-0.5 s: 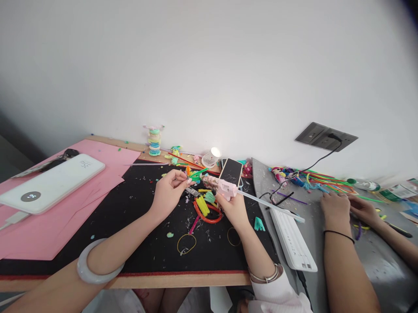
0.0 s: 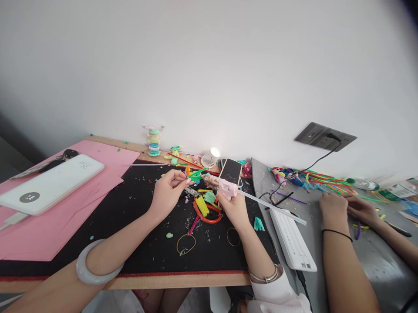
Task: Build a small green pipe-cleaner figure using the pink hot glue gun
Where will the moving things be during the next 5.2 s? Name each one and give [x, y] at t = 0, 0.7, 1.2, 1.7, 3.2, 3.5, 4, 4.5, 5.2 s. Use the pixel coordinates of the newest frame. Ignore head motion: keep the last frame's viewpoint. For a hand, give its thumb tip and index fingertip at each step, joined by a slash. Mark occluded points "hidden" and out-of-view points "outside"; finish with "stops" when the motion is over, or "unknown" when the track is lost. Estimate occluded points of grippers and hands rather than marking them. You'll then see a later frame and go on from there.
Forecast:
pink hot glue gun: [224, 186] [228, 183] [254, 180] [254, 185] [255, 191] stops
green pipe-cleaner figure: [197, 176] [197, 174] [198, 177] [201, 178] [205, 195] stops
left hand: [192, 179]/[186, 180] [191, 179]/[185, 179] [192, 179]/[186, 177] [193, 180]/[188, 175] [203, 194]/[198, 204] [203, 194]/[198, 203] [203, 194]/[197, 204] stops
right hand: [218, 193]/[215, 182] [222, 190]/[220, 186] [253, 187]/[259, 183] [254, 191]/[256, 181] [207, 196]/[204, 204] stops

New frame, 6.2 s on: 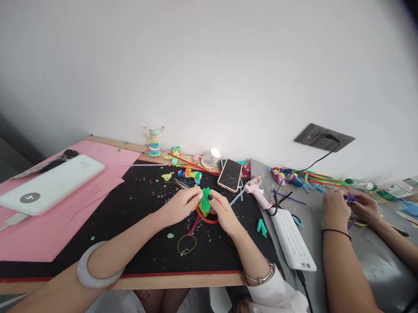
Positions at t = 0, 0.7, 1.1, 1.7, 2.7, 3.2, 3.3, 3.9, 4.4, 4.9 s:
green pipe-cleaner figure: [205, 200] [203, 206] [203, 204] [213, 193] [211, 189] stops
left hand: [204, 195]/[197, 204] [204, 196]/[196, 206] [204, 193]/[197, 204] [205, 198]/[202, 205] [203, 195]/[204, 201] [201, 196]/[204, 199] [200, 196]/[203, 200] [200, 198]/[199, 205] [201, 198]/[200, 205] [204, 196]/[211, 189]

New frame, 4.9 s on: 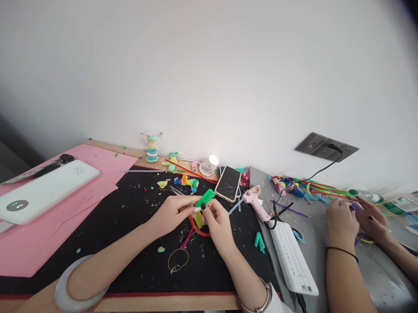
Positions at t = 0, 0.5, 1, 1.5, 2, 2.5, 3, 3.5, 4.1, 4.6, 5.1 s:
green pipe-cleaner figure: [206, 199] [203, 196] [205, 206] [193, 185] [194, 191] [198, 195] [203, 202] [206, 199] [203, 203] stops
folded yellow pipe-cleaner piece: [199, 219] [199, 219] [199, 219] [199, 219] [213, 199] [215, 194] hidden hidden hidden hidden hidden
left hand: [198, 208]/[206, 200] [199, 205]/[200, 195] [199, 210]/[200, 201] [186, 184]/[184, 184] [188, 188]/[186, 186] [192, 192]/[191, 191] [196, 198]/[195, 197] [195, 193]/[198, 195] [197, 199]/[196, 197] [198, 202]/[198, 196] [198, 204]/[196, 206]
right hand: [204, 206]/[203, 213] [206, 207]/[206, 207] [210, 205]/[208, 205] [207, 211]/[208, 207] [216, 203]/[216, 202] [221, 200]/[218, 195] [215, 203]/[212, 197] [216, 203]/[211, 200] [207, 213]/[205, 200] [211, 210]/[205, 203] [210, 207]/[204, 203]

